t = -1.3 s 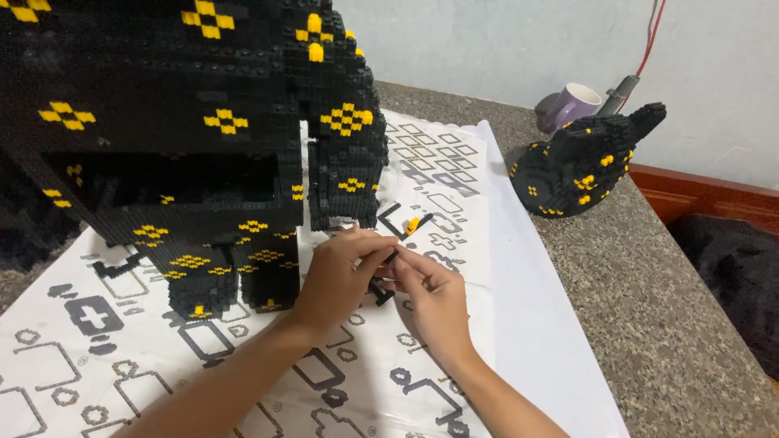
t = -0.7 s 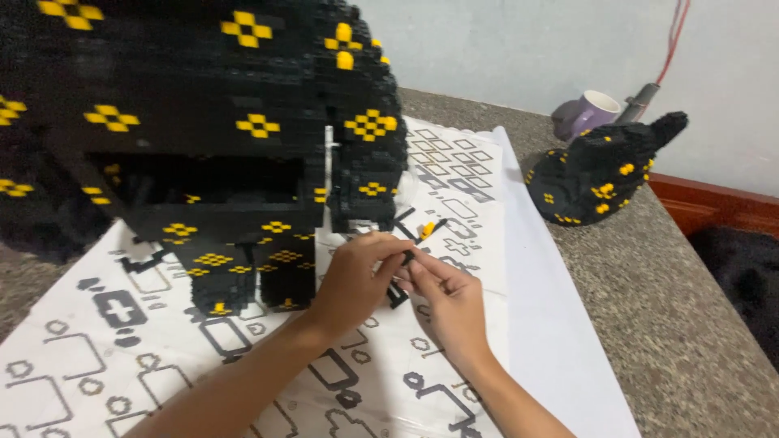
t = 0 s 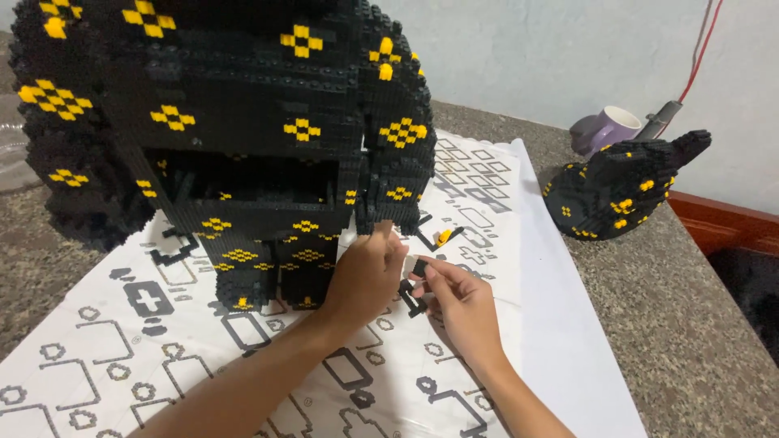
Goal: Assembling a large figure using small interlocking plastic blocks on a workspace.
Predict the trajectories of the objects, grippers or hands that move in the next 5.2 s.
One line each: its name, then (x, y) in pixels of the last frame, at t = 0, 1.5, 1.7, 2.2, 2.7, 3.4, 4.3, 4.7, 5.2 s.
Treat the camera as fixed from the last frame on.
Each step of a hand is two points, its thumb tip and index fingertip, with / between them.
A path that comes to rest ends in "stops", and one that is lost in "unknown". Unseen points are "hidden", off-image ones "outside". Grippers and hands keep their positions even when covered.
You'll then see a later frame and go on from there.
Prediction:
small black plastic block: (420, 268) (445, 280) (428, 250) (432, 250) (435, 250) (430, 261) (431, 254) (429, 254) (426, 245)
left hand: (404, 246)/(398, 243) (432, 246)/(411, 244) (439, 252)/(411, 248) (427, 257)/(419, 264) (429, 256)/(406, 258) (428, 254)/(417, 256) (428, 252)/(432, 254) (423, 247)/(430, 243) (419, 239)/(397, 256)
right hand: (430, 269)/(412, 265) (427, 269)/(429, 255) (432, 269)/(429, 257) (441, 261)/(432, 254) (437, 264)/(428, 256) (429, 272)/(420, 262) (431, 270)/(426, 253) (436, 266)/(432, 251) (462, 252)/(449, 249)

